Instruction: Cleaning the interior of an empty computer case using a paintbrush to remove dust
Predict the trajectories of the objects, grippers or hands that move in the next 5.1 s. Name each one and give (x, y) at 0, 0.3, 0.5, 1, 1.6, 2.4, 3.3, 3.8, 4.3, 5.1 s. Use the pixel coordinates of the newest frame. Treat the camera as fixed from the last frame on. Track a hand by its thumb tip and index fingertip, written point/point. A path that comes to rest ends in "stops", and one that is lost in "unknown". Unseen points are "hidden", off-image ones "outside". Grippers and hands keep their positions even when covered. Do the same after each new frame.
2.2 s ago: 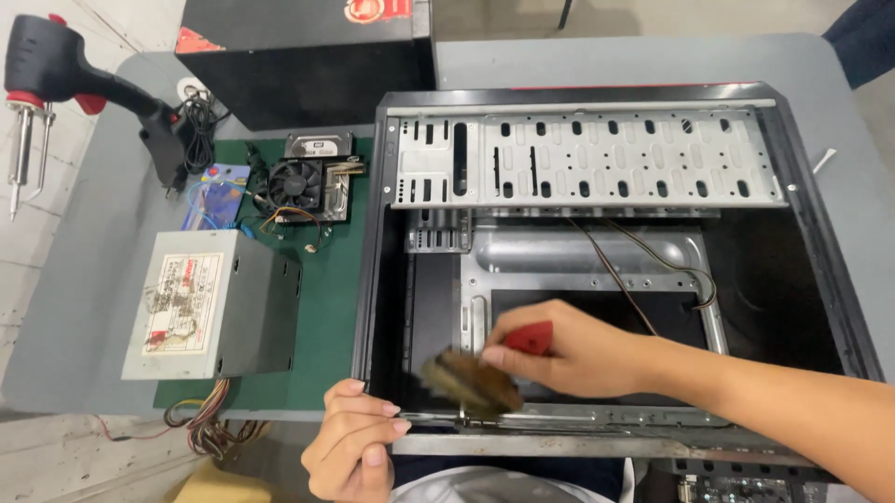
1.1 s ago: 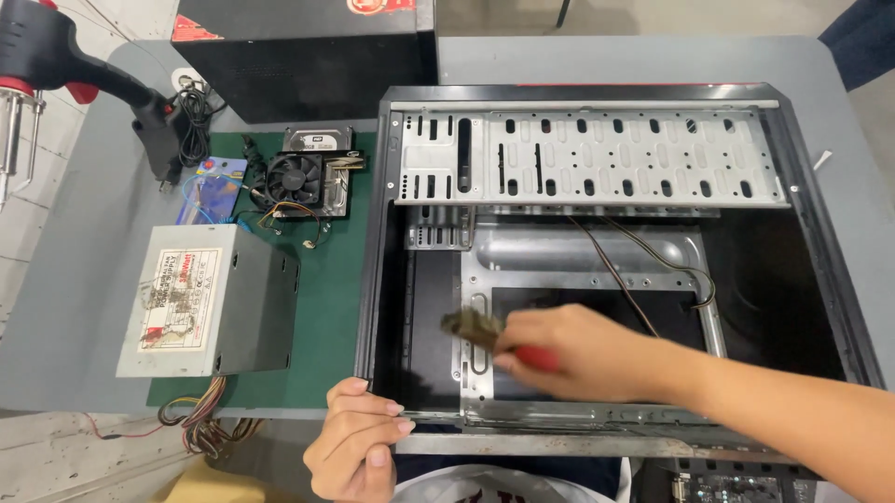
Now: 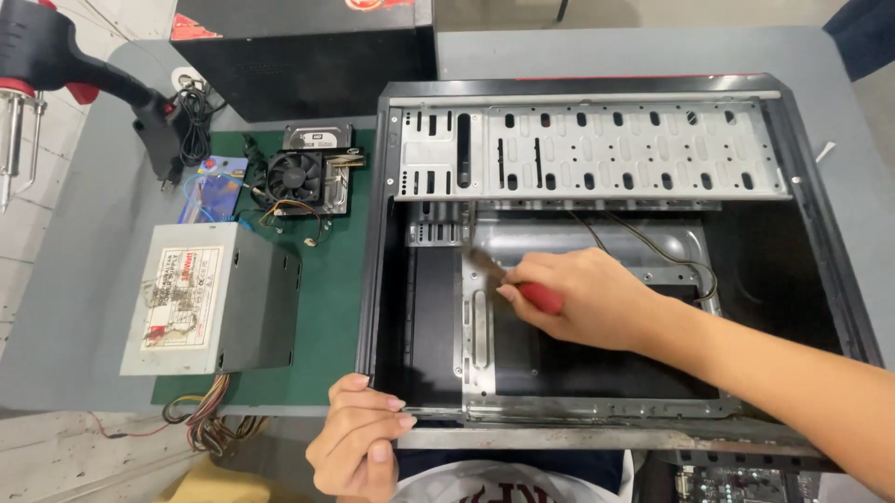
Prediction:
red-handled paintbrush: (509, 281) (500, 361) (510, 281) (534, 278) (505, 350) (603, 260) (519, 342) (521, 363) (519, 343) (531, 254)
right hand: (510, 296)/(512, 294) (489, 340)/(499, 364) (507, 291)/(516, 295) (521, 293)/(558, 310) (499, 330)/(503, 354) (606, 267)/(613, 280) (518, 340)/(518, 351) (513, 362)/(533, 377) (510, 342)/(520, 363) (560, 276)/(526, 259)

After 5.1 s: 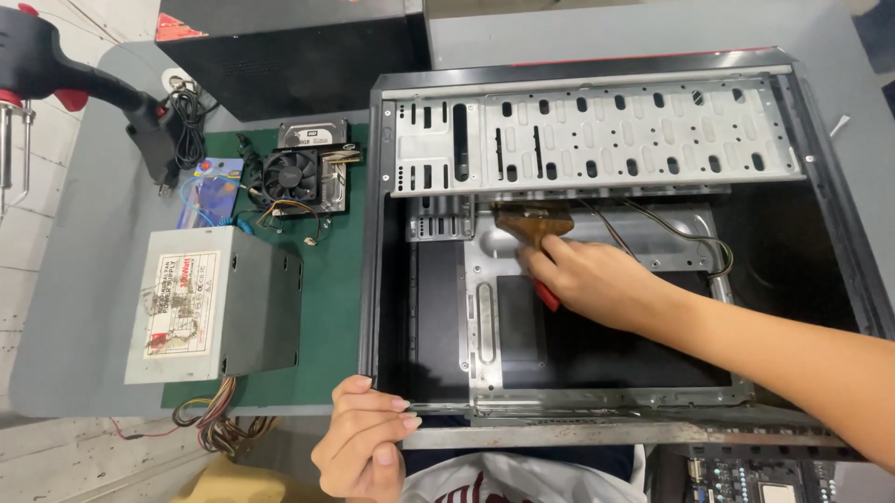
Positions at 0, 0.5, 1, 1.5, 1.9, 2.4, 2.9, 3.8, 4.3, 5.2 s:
red-handled paintbrush: (536, 245) (523, 304) (543, 344) (550, 300) (560, 312) (640, 264) (685, 245) (641, 233) (618, 253) (670, 272)
bundle of thin case wires with connectors: (654, 238) (654, 238) (654, 238) (654, 238) (654, 238) (654, 238) (622, 258) (577, 287) (528, 258) (539, 244)
left hand: (382, 448)/(415, 425) (386, 446)/(416, 424) (388, 441)/(415, 420) (386, 446)/(414, 425) (385, 448)/(413, 424) (532, 384)/(511, 365) (723, 322)/(722, 315) (534, 335)/(536, 326) (473, 278)/(480, 272) (508, 280)/(494, 287)
right hand: (566, 267)/(531, 250) (528, 346)/(517, 320) (538, 320)/(537, 345) (540, 310)/(557, 321) (560, 308)/(565, 327) (616, 211)/(676, 243) (650, 208)/(685, 249) (640, 225)/(666, 227) (648, 283)/(621, 273) (668, 263)/(693, 281)

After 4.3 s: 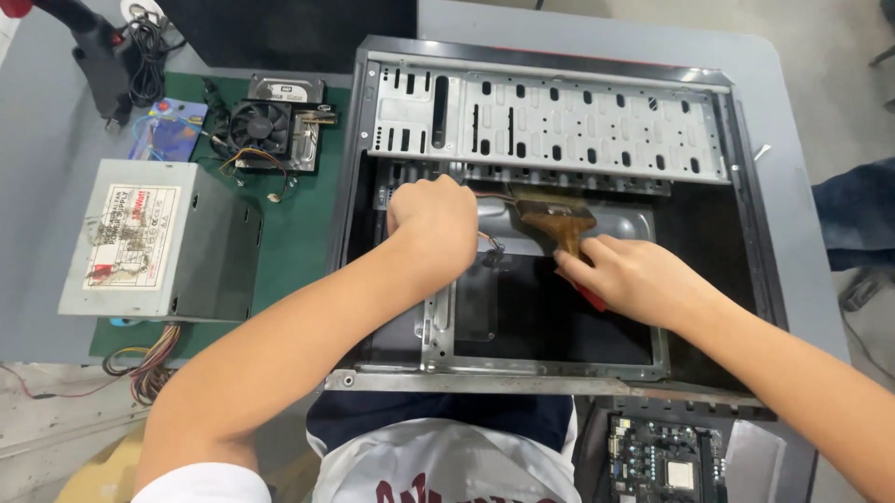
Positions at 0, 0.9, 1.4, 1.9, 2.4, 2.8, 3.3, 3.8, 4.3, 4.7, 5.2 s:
red-handled paintbrush: (566, 239) (608, 253) (562, 263) (490, 313) (500, 280) (581, 270) (489, 280) (523, 293) (556, 260) (508, 311) (571, 256)
bundle of thin case wires with connectors: (487, 232) (498, 220) (497, 217) (528, 202) (529, 194) (517, 185) (508, 179) (517, 192) (514, 202) (514, 200) (513, 190)
left hand: (433, 247)/(439, 243) (465, 254)/(452, 259) (465, 245)/(455, 248) (511, 201)/(517, 190) (507, 194)/(517, 185) (491, 183)/(504, 182) (509, 178)/(510, 176) (517, 184)/(513, 191) (520, 190)/(510, 202) (525, 192)/(521, 196) (514, 183)/(515, 189)
right hand: (589, 269)/(568, 257) (608, 245)/(626, 263) (569, 249)/(559, 260) (506, 297)/(497, 314) (493, 301)/(499, 304) (572, 267)/(608, 285) (495, 301)/(478, 296) (513, 307)/(513, 298) (554, 283)/(565, 268) (500, 314)/(492, 319) (578, 273)/(595, 264)

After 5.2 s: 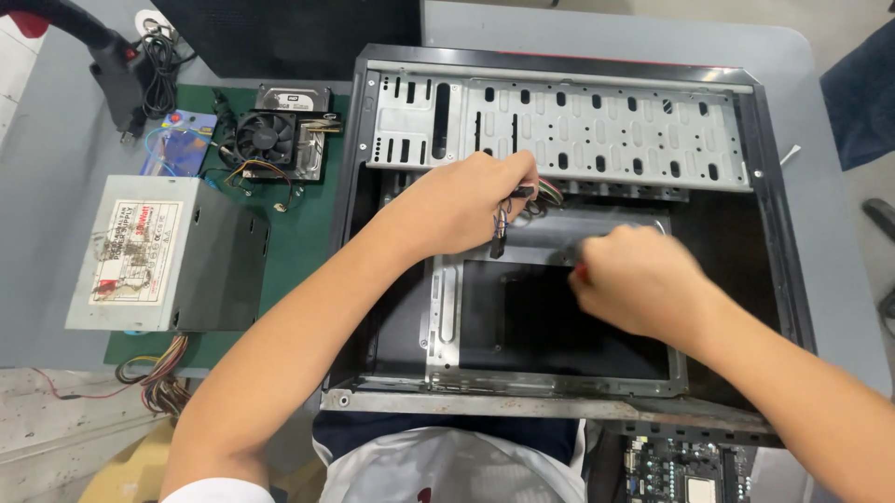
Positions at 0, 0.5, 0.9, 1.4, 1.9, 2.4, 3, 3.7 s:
red-handled paintbrush: (580, 265) (534, 302) (503, 340) (575, 278) (467, 334) (528, 294) (626, 222) (609, 250)
bundle of thin case wires with connectors: (517, 200) (521, 212) (525, 216) (523, 213) (558, 209) (554, 179) (508, 131) (519, 144)
left hand: (517, 193)/(519, 199) (517, 210)/(519, 208) (519, 208)/(516, 219) (520, 209)/(515, 221) (548, 217)/(567, 200) (543, 175)/(554, 167) (502, 131)/(508, 140) (513, 130)/(505, 148)
right hand: (588, 284)/(607, 274) (524, 310)/(526, 305) (492, 355)/(485, 345) (563, 286)/(586, 289) (491, 344)/(471, 350) (515, 323)/(527, 321) (626, 238)/(640, 233) (617, 251)/(644, 269)

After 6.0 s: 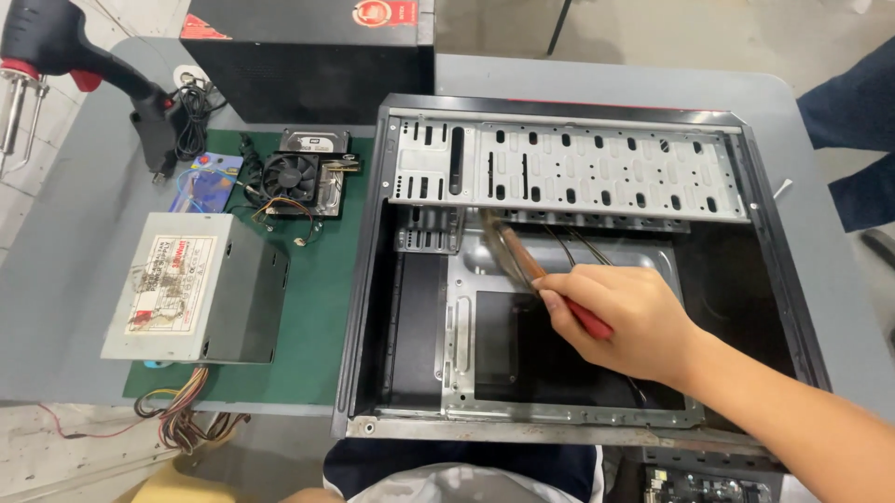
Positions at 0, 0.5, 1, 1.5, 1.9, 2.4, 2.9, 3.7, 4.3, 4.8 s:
red-handled paintbrush: (540, 281) (514, 307) (496, 294) (474, 306) (471, 339) (448, 294) (444, 347) (450, 292) (443, 337) (443, 327)
right hand: (554, 297)/(546, 298) (521, 321)/(521, 324) (508, 315)/(502, 306) (497, 308)/(479, 299) (487, 316)/(468, 335) (471, 288)/(447, 293) (459, 331)/(438, 348) (468, 292)/(452, 297) (455, 333)/(436, 340) (457, 319)/(445, 330)

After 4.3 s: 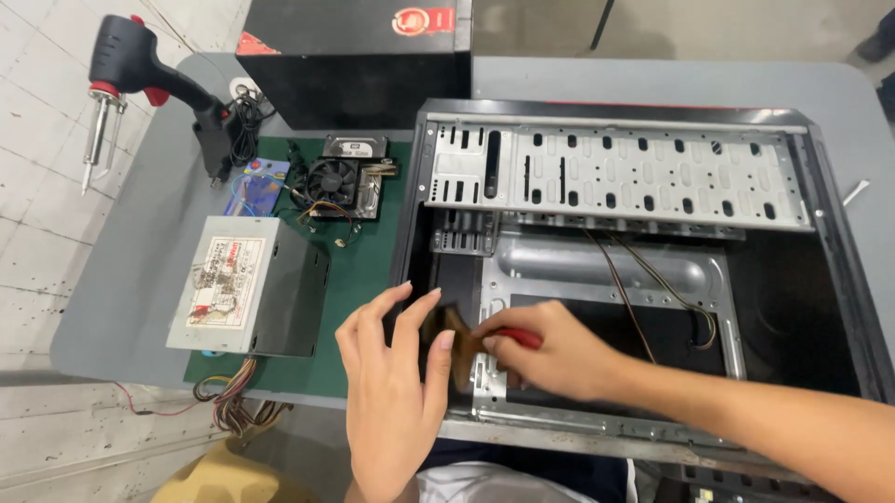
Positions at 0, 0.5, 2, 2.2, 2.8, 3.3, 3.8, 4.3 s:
red-handled paintbrush: (480, 344) (480, 335) (514, 334) (473, 280) (447, 287) (475, 337) (577, 281) (567, 329)
left hand: (444, 335)/(435, 298) (446, 335)/(437, 299) (426, 334)/(424, 295) (386, 333)/(399, 295) (388, 334)/(408, 301) (389, 342)/(369, 299) (403, 332)/(408, 295) (437, 334)/(429, 301)
right hand: (492, 341)/(472, 346) (494, 327)/(482, 338) (520, 306)/(504, 327) (488, 312)/(476, 277) (445, 317)/(437, 287) (480, 363)/(472, 348) (579, 322)/(592, 325) (574, 325)/(573, 331)

